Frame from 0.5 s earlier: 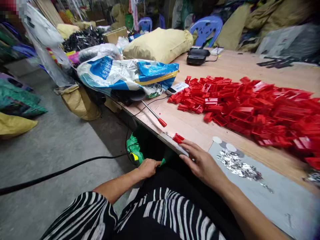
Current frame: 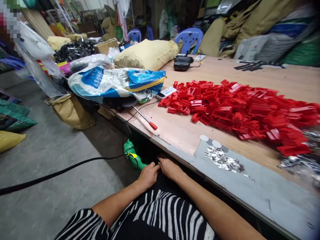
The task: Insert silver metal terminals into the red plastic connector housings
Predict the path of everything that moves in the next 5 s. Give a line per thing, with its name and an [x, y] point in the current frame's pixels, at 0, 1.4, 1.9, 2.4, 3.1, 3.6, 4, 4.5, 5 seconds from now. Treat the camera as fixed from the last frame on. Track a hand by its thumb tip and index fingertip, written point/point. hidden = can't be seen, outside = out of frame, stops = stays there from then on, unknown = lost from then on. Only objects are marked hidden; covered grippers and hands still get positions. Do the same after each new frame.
red plastic connector housing: hidden hidden hidden [204, 132] [204, 132] [209, 143] [228, 163] [240, 178] [240, 182]
small yellow-handled screwdriver: hidden [268, 152] hidden hidden [280, 177] [260, 183] [279, 194] [259, 178] [256, 187]
green woven sack: [133, 155] [155, 159] stops
left hand: [157, 170]/[160, 169] [181, 181]/[185, 177] unknown
right hand: [159, 162]/[157, 159] [259, 153]/[257, 143] [229, 128]/[233, 115] [214, 135]/[214, 122] [273, 175]/[266, 173] [257, 183]/[253, 182] [266, 186]/[261, 186] [251, 175]/[247, 175] [249, 183]/[243, 182]

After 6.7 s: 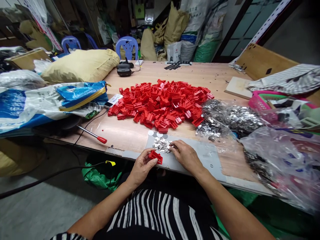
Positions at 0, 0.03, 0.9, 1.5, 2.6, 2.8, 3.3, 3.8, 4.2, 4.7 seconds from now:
small yellow-handled screwdriver: [173, 146] [172, 146] [173, 150] [172, 158] [172, 162] [173, 160] [168, 163] [167, 162] [167, 163] [164, 163]
left hand: [158, 159]/[157, 151] [157, 158]/[156, 150] [158, 153]/[157, 142] [162, 157]/[162, 145] [161, 160]/[162, 147] [162, 161]/[162, 149] [161, 162]/[163, 155] [161, 163]/[164, 153] [161, 164]/[164, 154] [161, 164]/[163, 155]
right hand: [172, 147]/[170, 146] [171, 147]/[169, 145] [166, 150]/[166, 153] [166, 159]/[165, 160] [166, 163]/[163, 163] [167, 161]/[165, 158] [169, 163]/[164, 161] [168, 162]/[163, 162] [169, 162]/[164, 163] [167, 163]/[164, 164]

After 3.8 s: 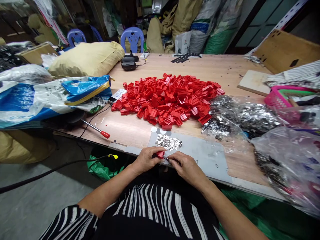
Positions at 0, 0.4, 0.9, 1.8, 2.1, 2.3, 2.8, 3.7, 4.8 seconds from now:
left hand: [164, 160]/[167, 150] [164, 161]/[167, 151] [164, 161]/[166, 153] [163, 161]/[166, 150] [163, 161]/[167, 150] [163, 161]/[166, 151] [163, 160]/[165, 152] [162, 161]/[165, 153] [159, 147]/[163, 148]
right hand: [171, 160]/[166, 159] [171, 160]/[167, 160] [170, 160]/[166, 162] [170, 161]/[166, 160] [171, 162]/[167, 161] [171, 161]/[167, 161] [168, 159]/[165, 160] [169, 160]/[166, 161] [171, 157]/[164, 148]

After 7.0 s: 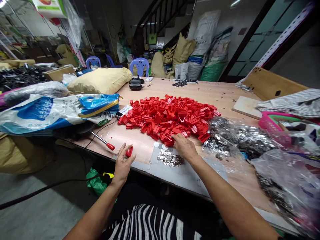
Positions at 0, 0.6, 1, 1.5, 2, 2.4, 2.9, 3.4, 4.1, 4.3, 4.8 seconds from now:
red plastic connector housing: [171, 139] [164, 162] [175, 167] [176, 166] [175, 170] [175, 171] [170, 173] [168, 167] [165, 169] [166, 170] [166, 174]
small yellow-handled screwdriver: hidden [174, 169] [186, 176] [187, 176] [187, 179] [187, 181] [180, 180] [183, 163] [191, 169] [193, 167] [191, 169]
left hand: [135, 153]/[132, 146] [155, 160]/[156, 149] [157, 149]/[153, 138] [158, 154]/[155, 145] [149, 146]/[147, 144] [151, 149]/[146, 148] [169, 179]/[176, 172] [167, 172]/[165, 161] [163, 167]/[162, 159] [164, 167]/[164, 158] [165, 168]/[170, 162]
right hand: [176, 141]/[172, 139] [168, 169]/[166, 169] [179, 173]/[176, 173] [179, 173]/[178, 173] [179, 176]/[177, 176] [179, 178]/[177, 178] [173, 177]/[171, 178] [182, 163]/[180, 161] [191, 170]/[185, 165] [190, 168]/[187, 165] [184, 168]/[183, 168]

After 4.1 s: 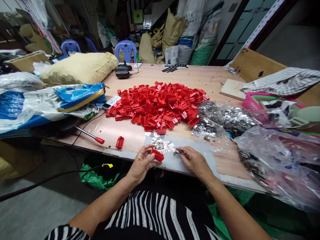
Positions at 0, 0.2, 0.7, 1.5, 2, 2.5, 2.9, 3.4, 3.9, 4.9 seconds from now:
red plastic connector housing: [157, 155] [158, 156] [158, 160] [161, 163] [162, 164] [162, 163] [161, 163] [162, 164] [162, 164] [162, 167]
small yellow-handled screwdriver: [182, 153] [184, 151] [181, 152] [173, 160] [173, 161] [172, 158] [172, 160] [172, 161] [173, 162] [173, 159]
left hand: [155, 154]/[154, 146] [155, 154]/[156, 146] [156, 155]/[162, 149] [160, 157]/[168, 156] [161, 158]/[168, 159] [161, 158]/[166, 160] [161, 157]/[167, 158] [161, 158]/[168, 157] [162, 158]/[168, 157] [162, 160]/[168, 152]
right hand: [182, 153]/[177, 149] [181, 152]/[178, 149] [175, 152]/[175, 152] [170, 160]/[164, 159] [170, 163]/[163, 160] [168, 159]/[165, 161] [170, 160]/[164, 159] [171, 161]/[165, 160] [171, 163]/[166, 162] [166, 161]/[168, 162]

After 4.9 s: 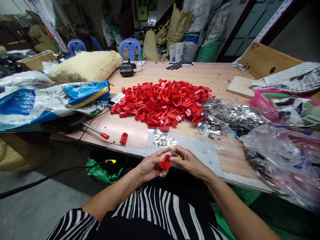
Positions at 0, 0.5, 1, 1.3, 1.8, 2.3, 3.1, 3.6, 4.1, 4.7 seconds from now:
red plastic connector housing: [165, 163] [166, 160] [166, 157] [164, 156] [161, 153] [159, 155] [159, 152] [163, 155] stops
left hand: [166, 155]/[171, 148] [166, 152]/[169, 149] [173, 168]/[171, 149] [173, 163]/[170, 147] [163, 148]/[167, 147] [168, 155]/[166, 154] [168, 158]/[167, 148] [168, 161]/[167, 150] stops

